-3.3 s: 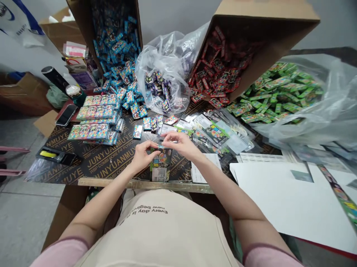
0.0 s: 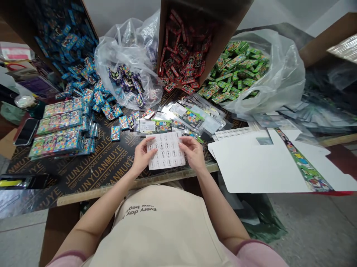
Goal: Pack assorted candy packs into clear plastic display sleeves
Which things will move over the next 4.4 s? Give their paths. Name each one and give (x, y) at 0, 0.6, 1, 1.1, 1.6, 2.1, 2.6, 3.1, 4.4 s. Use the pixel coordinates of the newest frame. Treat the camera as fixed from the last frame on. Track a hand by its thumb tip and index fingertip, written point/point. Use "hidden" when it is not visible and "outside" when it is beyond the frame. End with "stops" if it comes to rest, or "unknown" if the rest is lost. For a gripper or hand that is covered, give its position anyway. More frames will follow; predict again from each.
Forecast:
white sticker sheet: (166, 151) (157, 153) (157, 144) (155, 142) (154, 145) (162, 163) (172, 158) stops
clear display sleeve with printed card: (156, 126) (156, 126) (156, 126) (156, 126) (156, 126) (156, 126) (156, 126) (156, 126) (152, 117)
red candy pack: hidden hidden hidden hidden hidden hidden hidden (160, 107) (181, 149)
left hand: (159, 148)/(153, 137) (152, 150)/(150, 141) (150, 152)/(149, 143) (149, 151)/(147, 143) (145, 148)/(145, 145) (152, 153)/(147, 154) (163, 152)/(160, 152) (161, 152)/(160, 151) (109, 133)/(111, 142)
right hand: (179, 144)/(182, 136) (167, 151)/(166, 142) (172, 145)/(172, 135) (167, 150)/(166, 139) (163, 146)/(163, 146) (167, 148)/(169, 150) (159, 122)/(157, 115) (159, 115)/(161, 107) (145, 127)/(145, 134)

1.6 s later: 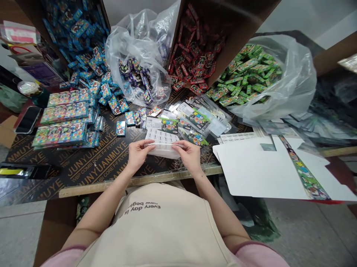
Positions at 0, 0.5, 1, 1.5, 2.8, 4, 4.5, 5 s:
white sticker sheet: (163, 144) (170, 162) (178, 157) stops
clear display sleeve with printed card: (162, 125) (162, 125) (162, 125) (162, 125) (165, 114) (139, 154) (139, 143) (144, 150)
red candy pack: hidden hidden hidden (170, 105) (187, 148) stops
left hand: (155, 145)/(154, 143) (161, 152)/(155, 151) (169, 151)/(166, 151) (167, 150)/(166, 150) (118, 128)/(119, 137) (137, 159)/(139, 152) (131, 148)/(123, 159) unknown
right hand: (173, 145)/(172, 145) (177, 147)/(178, 149) (168, 120)/(166, 113) (168, 113)/(171, 105) (158, 124)/(157, 131) unknown

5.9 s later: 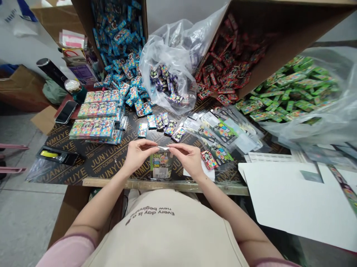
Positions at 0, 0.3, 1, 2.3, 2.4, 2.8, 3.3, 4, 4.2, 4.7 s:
clear display sleeve with printed card: (161, 163) (161, 165) (141, 164) (143, 160) (143, 158) (145, 158) (144, 159) (142, 158) (137, 157) (136, 157)
blue candy pack: (143, 130) (143, 130) (144, 130) (168, 154) (167, 157) (162, 156) hidden hidden hidden hidden
purple candy pack: (178, 133) (178, 133) (178, 133) (178, 133) (178, 133) (178, 133) (177, 137) (178, 142) (170, 150) (168, 148)
left hand: (160, 149)/(157, 147) (159, 153)/(159, 155) (119, 157)/(117, 156) (148, 169)/(151, 146) (149, 167)/(151, 143) (149, 168)/(148, 141) (153, 169)/(157, 147) (153, 164)/(153, 139) (150, 163)/(149, 140) (149, 164)/(149, 139)
right hand: (169, 149)/(168, 148) (169, 151)/(169, 151) (143, 135)/(142, 120) (167, 163)/(168, 146) (167, 166)/(166, 149) (163, 167)/(164, 145) (175, 145)/(177, 128) (170, 149)/(179, 137) (171, 152)/(176, 147) (166, 159)/(164, 139)

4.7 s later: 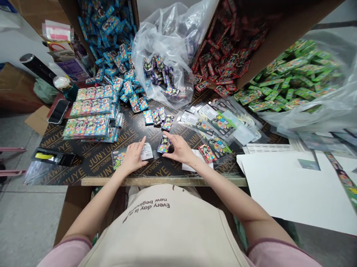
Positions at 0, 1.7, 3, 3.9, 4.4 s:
clear display sleeve with printed card: (133, 155) (149, 156) (149, 156) (144, 156) (151, 154)
purple candy pack: (165, 145) (170, 152) stops
cardboard box of red candy packs: (243, 43) hidden (253, 37) stops
red candy pack: hidden hidden hidden (174, 149) (179, 145)
left hand: (146, 161)/(145, 137) (158, 161)/(164, 144) (160, 160)/(164, 144) (174, 147)/(169, 148) (162, 165)/(159, 141)

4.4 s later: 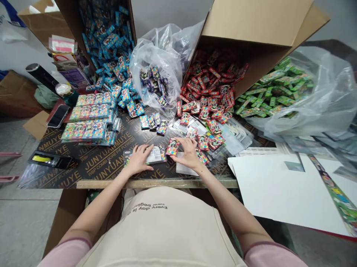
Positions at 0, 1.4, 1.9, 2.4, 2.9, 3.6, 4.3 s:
green candy pack: hidden hidden hidden (235, 112) (174, 140) (174, 147) (168, 155)
handful of green candy packs: hidden hidden (259, 96) (227, 116) (203, 124) stops
left hand: (157, 167)/(155, 144) (156, 159)/(157, 146) (155, 160)/(156, 146) (156, 160)/(156, 146) (168, 140)/(170, 138) (157, 164)/(155, 144) (151, 166)/(150, 142)
right hand: (171, 155)/(173, 139) (246, 102)/(269, 93) (245, 92)/(252, 94) (238, 113)/(237, 108) (176, 143)/(169, 139) (173, 155)/(175, 140) (168, 164)/(168, 141)

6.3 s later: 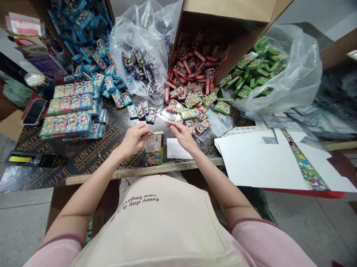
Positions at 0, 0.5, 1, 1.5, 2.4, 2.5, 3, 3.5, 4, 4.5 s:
clear display sleeve with printed card: (153, 149) (154, 148) (152, 148) (151, 149) (129, 149) (128, 143) (149, 149) (149, 150) (138, 144) (87, 150)
left hand: (151, 136)/(153, 137) (151, 134)/(156, 133) (151, 135)/(148, 137) (154, 134)/(148, 136) (144, 159)/(148, 149) (147, 149)/(149, 140) (147, 139)/(147, 137) (152, 138)/(145, 140) (135, 151)/(136, 145) (102, 153)/(109, 143)
right hand: (169, 129)/(164, 129) (170, 139)/(170, 142) (163, 124)/(167, 125) (149, 132)/(153, 131) (175, 138)/(174, 139) (175, 137)/(175, 138) (153, 128)/(158, 129) (148, 135)/(153, 134) (163, 121)/(163, 116) (192, 126)/(196, 120)

